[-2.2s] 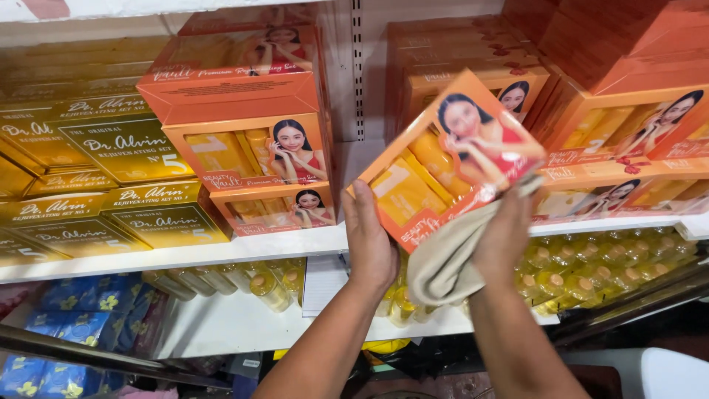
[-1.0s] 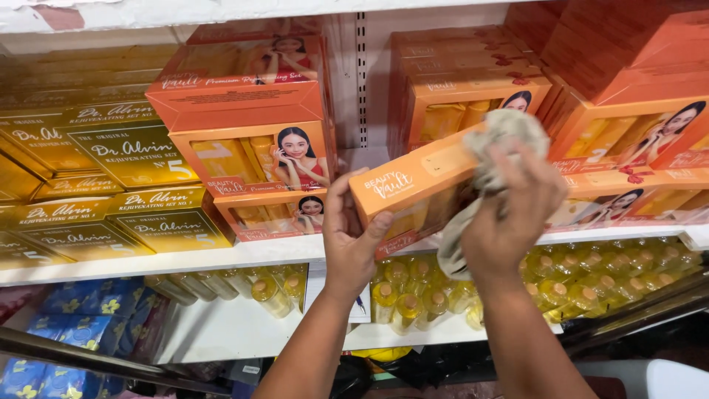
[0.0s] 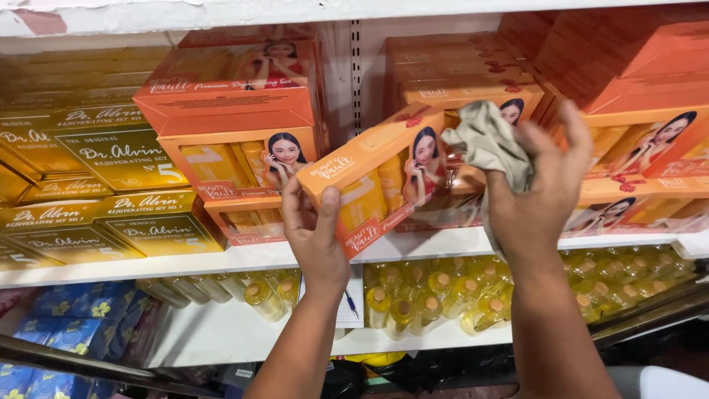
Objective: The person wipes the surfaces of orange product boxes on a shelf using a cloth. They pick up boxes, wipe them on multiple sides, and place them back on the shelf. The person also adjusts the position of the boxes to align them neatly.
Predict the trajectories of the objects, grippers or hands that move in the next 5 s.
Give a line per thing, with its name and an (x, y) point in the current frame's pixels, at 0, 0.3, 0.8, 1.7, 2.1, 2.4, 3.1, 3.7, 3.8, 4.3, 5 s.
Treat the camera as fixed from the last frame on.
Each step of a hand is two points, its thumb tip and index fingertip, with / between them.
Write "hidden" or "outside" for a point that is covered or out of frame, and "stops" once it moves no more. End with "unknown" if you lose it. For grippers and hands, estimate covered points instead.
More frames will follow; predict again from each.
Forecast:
beige cloth: (490, 144) (482, 123) (497, 170) (507, 180) stops
orange Beauty Vault box: (374, 181) (360, 171) (343, 169) (373, 178) (401, 171) (369, 152) (277, 78) (268, 47) (268, 45) (245, 34) (255, 27)
left hand: (332, 191)/(314, 168) (315, 192)/(295, 171) (306, 199)/(275, 177) (284, 195)/(283, 179) (339, 199)/(313, 145) (322, 262)/(236, 127) (195, 128)/(140, 64) (157, 56)/(157, 27) (167, 52)/(169, 26) (180, 67)/(137, 33) (228, 54)/(228, 67)
right hand: (508, 157)/(549, 112) (504, 140)/(502, 124) (450, 177)/(435, 154) (455, 178)/(467, 137) (486, 168)/(477, 132) (463, 145)/(452, 113) (355, 83)/(339, 51) (334, 59)/(331, 27) (330, 55)/(328, 10) (293, 61)/(312, 18) (249, 74)/(264, 56)

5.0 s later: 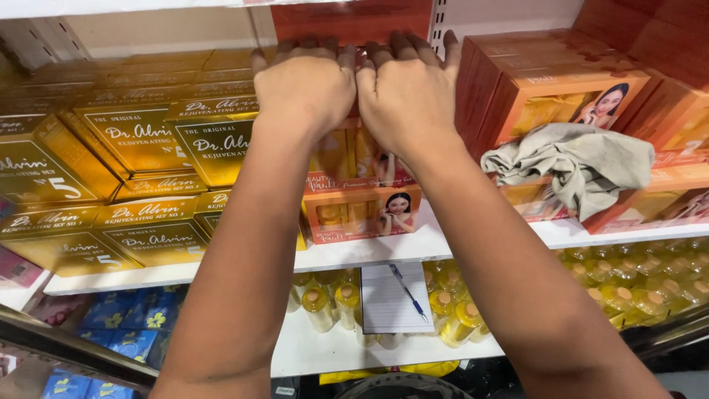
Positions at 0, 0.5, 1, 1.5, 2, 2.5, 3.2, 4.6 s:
beige cloth: (576, 164) (576, 164) (576, 164) (576, 164) (576, 164) (576, 164) (576, 164) (626, 167)
orange Beauty Vault box: (352, 24) (354, 23) (348, 28) (347, 28) (347, 31) (356, 49) stops
orange Beauty Vault box: (532, 199) (532, 199) (532, 199) (532, 199) (532, 199) (532, 199) (532, 199) (597, 193)
left hand: (344, 47)/(328, 62) (347, 55)/(330, 51) (354, 54)/(342, 34) (310, 41)/(305, 25) (315, 43)/(303, 23) (306, 88)/(274, 62) (534, 180)/(538, 125) (532, 221)/(503, 188)
right hand: (368, 65)/(373, 50) (366, 50)/(379, 43) (361, 57)/(366, 44) (405, 28)/(391, 18) (400, 38)/(389, 17) (440, 102)/(442, 70) (567, 167)/(597, 124) (665, 161)/(702, 129)

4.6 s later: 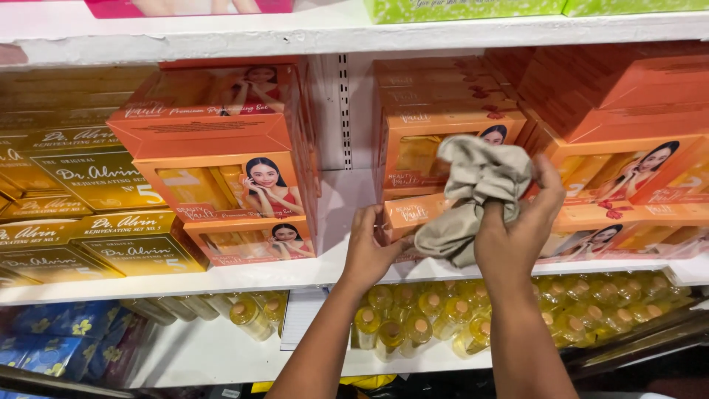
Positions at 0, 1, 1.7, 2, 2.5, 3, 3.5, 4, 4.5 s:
beige cloth: (476, 194) (409, 219) (480, 246) (387, 314) (482, 254) (423, 235) (440, 212) (433, 209) (432, 234)
orange Beauty Vault box: (432, 222) (420, 230) (398, 213) (407, 207) (435, 223) (415, 242) (409, 240) (398, 251) (387, 252)
left hand: (411, 241)/(384, 207) (387, 235)/(373, 209) (318, 209)/(333, 201) (313, 216)/(342, 197) (368, 210)/(381, 211) (360, 230)/(382, 225) (362, 233)/(380, 214) (361, 251)/(374, 222) (342, 251)/(357, 224)
right hand: (496, 192)/(528, 162) (434, 236)/(410, 202) (489, 249)/(509, 224) (404, 282)/(434, 237) (435, 267)/(492, 242) (426, 270)/(410, 228) (425, 238)/(428, 210) (433, 228)/(432, 198) (451, 261)/(436, 236)

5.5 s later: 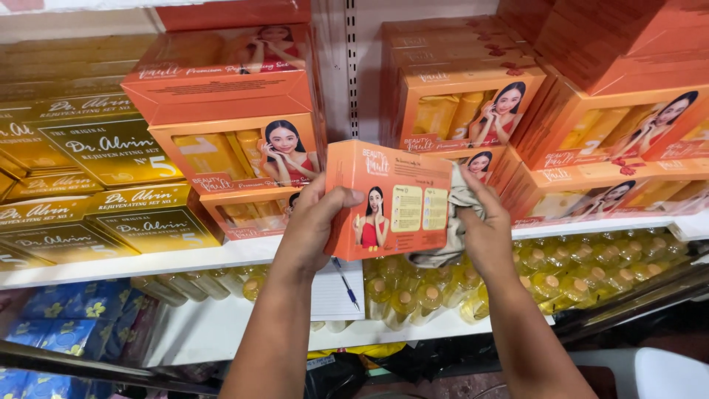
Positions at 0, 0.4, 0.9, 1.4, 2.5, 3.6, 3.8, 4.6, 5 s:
beige cloth: (456, 219) (429, 224) (417, 239) hidden (384, 213) stops
orange Beauty Vault box: (390, 201) (352, 196) (363, 207) (422, 202) (274, 88) (207, 46) (217, 42) stops
left hand: (357, 197)/(367, 174) (332, 195)/(336, 168) (369, 201)/(367, 181) (383, 186)/(375, 168) (214, 172)/(145, 88) (117, 67)/(126, 55) (134, 62)/(118, 43) (132, 65)/(123, 50) (145, 70)/(119, 51)
right hand: (462, 211)/(464, 168) (425, 198)/(421, 175) (412, 211)/(413, 191) (452, 204)/(448, 182) (407, 85)/(362, 69) (278, 63)/(281, 40) (285, 59)/(294, 42) (268, 68)/(280, 48) (276, 61)/(285, 50)

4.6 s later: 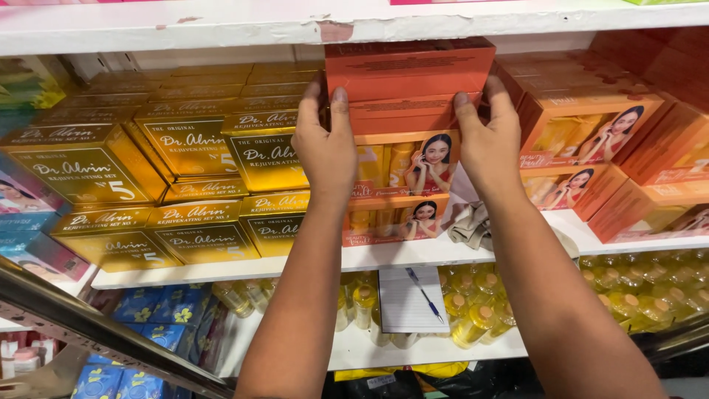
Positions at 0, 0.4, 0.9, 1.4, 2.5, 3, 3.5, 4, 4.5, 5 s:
left hand: (340, 92)/(322, 80) (351, 96)/(326, 80) (452, 139)/(439, 91) (605, 140)/(620, 85) (575, 159)/(538, 131) (568, 142)/(495, 109) (586, 143)/(513, 117) (595, 136)/(537, 104) (606, 149)/(532, 120) (626, 179)/(544, 135)
right hand: (459, 95)/(464, 78) (473, 89)/(470, 79) (519, 123)/(543, 94) (647, 142)/(682, 100) (599, 160)/(658, 120) (573, 164)/(641, 125) (553, 176)/(639, 128) (559, 171)/(649, 131) (575, 183)/(642, 138) (614, 171)/(640, 139)

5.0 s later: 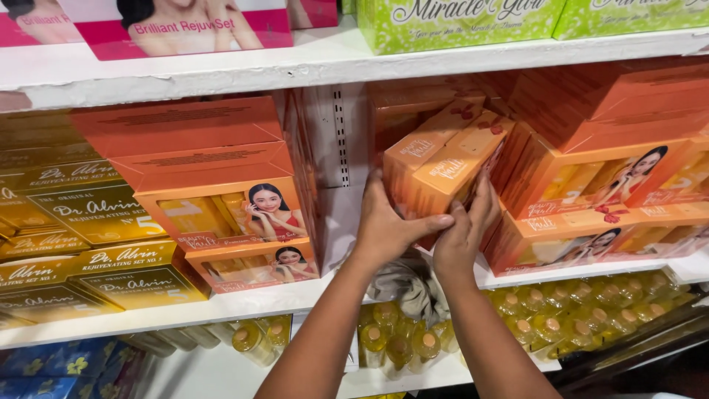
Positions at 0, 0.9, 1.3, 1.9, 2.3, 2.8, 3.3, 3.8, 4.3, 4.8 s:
pair of orange Beauty Vault boxes: (446, 161) (453, 169) (479, 176) (472, 167) (472, 171) (441, 187) (476, 217) (508, 211) (539, 198) (490, 185)
left hand: (448, 219)/(389, 165) (443, 211)/(408, 186) (461, 244)/(427, 177) (455, 212)/(409, 172) (447, 212)/(411, 176) (463, 262)/(396, 196) (473, 301)/(424, 210) (528, 289)/(454, 213) (580, 276)/(488, 208) (509, 248)/(440, 188)
right hand: (458, 204)/(483, 169) (478, 210)/(477, 183) (457, 248)/(467, 217) (456, 253)/(473, 218) (463, 253)/(470, 229) (427, 261)/(469, 201) (477, 305)/(504, 241) (523, 295)/(548, 230) (549, 293)/(569, 219) (466, 254)/(499, 209)

